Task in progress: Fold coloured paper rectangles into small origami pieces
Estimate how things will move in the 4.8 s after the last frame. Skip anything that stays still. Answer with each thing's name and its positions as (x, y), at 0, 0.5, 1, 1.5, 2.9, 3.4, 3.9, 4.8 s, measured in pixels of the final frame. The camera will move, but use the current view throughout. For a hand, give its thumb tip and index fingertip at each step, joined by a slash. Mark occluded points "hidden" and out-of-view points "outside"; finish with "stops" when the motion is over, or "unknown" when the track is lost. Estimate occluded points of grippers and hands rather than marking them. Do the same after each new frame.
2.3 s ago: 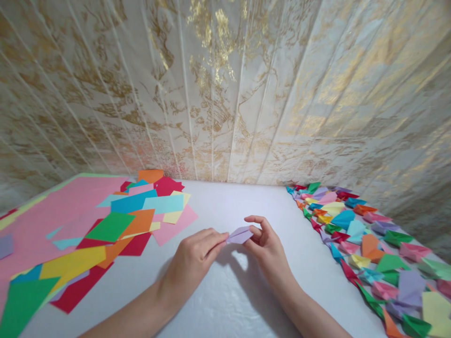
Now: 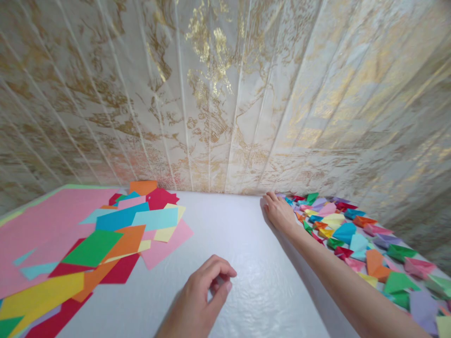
light turquoise paper rectangle: (156, 219) (156, 219) (158, 217) (165, 212) (224, 271) (224, 271) (236, 245) (232, 250)
left hand: (228, 281)/(235, 284) (224, 272)/(232, 269) (162, 226)/(163, 217) (157, 218)/(164, 210) (193, 298)/(212, 282) (201, 304)/(216, 290) (199, 285)/(195, 239) (217, 247)/(221, 256)
right hand: (268, 205)/(264, 201) (259, 211)/(258, 207) (240, 246)/(229, 239) (242, 248)/(227, 241) (231, 266)/(227, 266) (230, 263)/(226, 269) (242, 229)/(246, 241) (233, 260)/(228, 237)

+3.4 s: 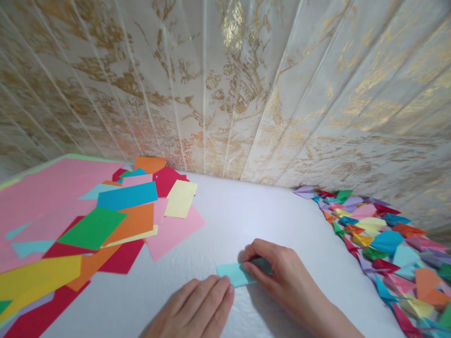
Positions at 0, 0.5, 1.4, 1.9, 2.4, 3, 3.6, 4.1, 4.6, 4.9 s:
light turquoise paper rectangle: (242, 273) (261, 247) (259, 255) (248, 252) (248, 263) (248, 262) (246, 261) (247, 262) (254, 265) (255, 264)
left hand: (214, 311)/(231, 293) (213, 290)/(210, 236) (236, 248)/(240, 259) (223, 263)/(236, 265) (224, 301)/(240, 285) (230, 308)/(239, 278) (227, 297)/(240, 275) (244, 334)/(241, 278) (238, 335)/(230, 278) (238, 334)/(228, 276)
right hand: (247, 263)/(243, 269) (270, 229)/(270, 241) (256, 266)/(252, 237) (252, 260)/(253, 271) (250, 259)/(251, 262) (251, 256)/(249, 261) (253, 257)/(246, 258) (250, 268)/(244, 251) (287, 271)/(259, 249) (293, 266)/(268, 256)

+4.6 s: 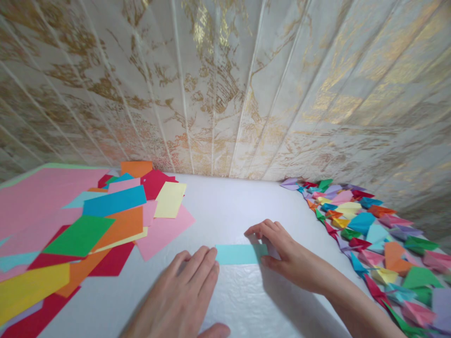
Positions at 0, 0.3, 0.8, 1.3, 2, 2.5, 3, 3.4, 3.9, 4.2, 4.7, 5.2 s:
light turquoise paper rectangle: (240, 254) (241, 253) (235, 251) (236, 258) (234, 251) (234, 250) (233, 249) (233, 249) (234, 250) (238, 250) (223, 252) (219, 255)
left hand: (227, 318)/(220, 270) (228, 318)/(218, 267) (222, 309)/(226, 261) (222, 318)/(225, 279) (232, 323)/(228, 287) (227, 322)/(233, 285) (228, 321)/(234, 284) (231, 320)/(235, 283) (231, 323)/(235, 285) (229, 317)/(234, 281) (215, 275)/(229, 269) (212, 274)/(217, 280)
right hand: (273, 258)/(247, 240) (278, 252)/(254, 245) (248, 248)/(241, 256) (248, 285)/(241, 274) (238, 270)/(244, 274) (237, 268)/(243, 273) (237, 265)/(243, 272) (238, 265)/(243, 270) (244, 273)/(239, 263) (268, 268)/(246, 257) (238, 265)/(228, 255) (231, 276)/(227, 269)

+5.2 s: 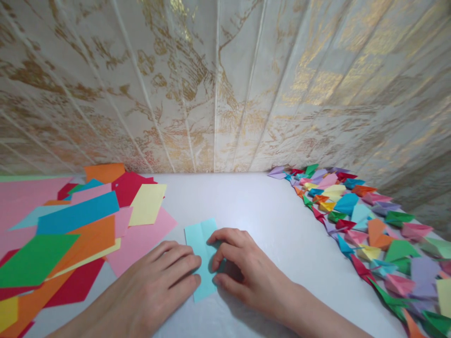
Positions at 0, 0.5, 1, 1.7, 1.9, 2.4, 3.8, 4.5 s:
light turquoise paper rectangle: (204, 258) (202, 254) (205, 248) (205, 249) (206, 249) (206, 249) (206, 246) (202, 251)
left hand: (195, 282)/(202, 286) (198, 288)/(201, 297) (202, 271)/(196, 277) (204, 268)/(198, 276) (204, 268)/(198, 277) (205, 266)/(198, 277) (206, 264)/(199, 272) (198, 277)/(204, 276)
right hand: (218, 278)/(212, 272) (224, 280)/(206, 265) (227, 288)/(213, 301) (231, 286)/(211, 298) (228, 292)/(211, 303) (225, 297)/(213, 304) (215, 304)/(206, 301) (224, 277)/(205, 277)

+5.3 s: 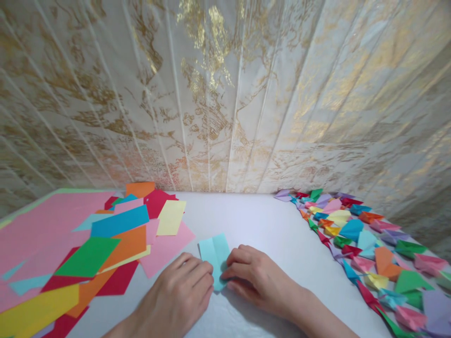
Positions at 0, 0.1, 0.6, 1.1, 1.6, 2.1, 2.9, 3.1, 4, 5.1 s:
light turquoise paper rectangle: (216, 260) (216, 259) (217, 259) (218, 260) (226, 241) (228, 247) (224, 246) (224, 245) stops
left hand: (207, 279)/(212, 292) (208, 281)/(214, 289) (206, 276)/(207, 287) (203, 277)/(206, 286) (212, 259)/(224, 257) (220, 261)/(228, 269) (216, 274)/(226, 280) (215, 277)/(227, 277) (217, 278)/(231, 274) (227, 259)/(227, 274)
right hand: (229, 282)/(221, 284) (228, 277)/(222, 284) (223, 278)/(228, 277) (241, 273)/(228, 262) (224, 267)/(226, 275) (255, 262)/(243, 254) (237, 263)/(236, 266) (237, 263)/(237, 266) (238, 263)/(237, 266) (244, 271)/(231, 259)

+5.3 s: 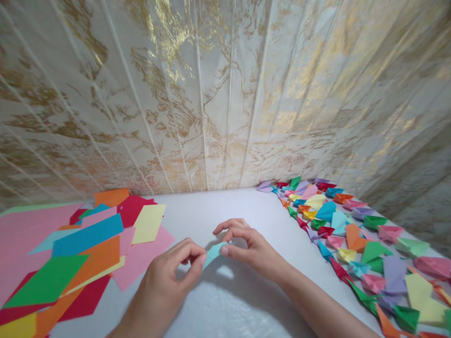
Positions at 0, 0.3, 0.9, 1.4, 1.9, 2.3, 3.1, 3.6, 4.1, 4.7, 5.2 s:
light turquoise paper rectangle: (214, 253) (228, 269) (216, 269) (216, 261) (216, 261) (217, 261) (217, 262) (218, 262) (219, 262) (219, 259) (187, 261)
left hand: (203, 256)/(203, 271) (193, 285)/(206, 283) (206, 273)/(209, 287) (206, 299)/(211, 292) (199, 293)/(212, 292) (205, 296)/(215, 290) (203, 296)/(216, 291) (202, 299)/(217, 289) (203, 300)/(214, 298) (204, 305)/(215, 289) (205, 304)/(212, 276)
right hand: (217, 252)/(220, 254) (212, 253)/(216, 259) (220, 299)/(212, 279) (215, 285)/(215, 291) (218, 276)/(221, 278) (222, 273)/(225, 276) (224, 274)/(228, 276) (224, 272)/(227, 276) (226, 277)/(221, 267) (255, 257)/(235, 253) (226, 278)/(214, 292)

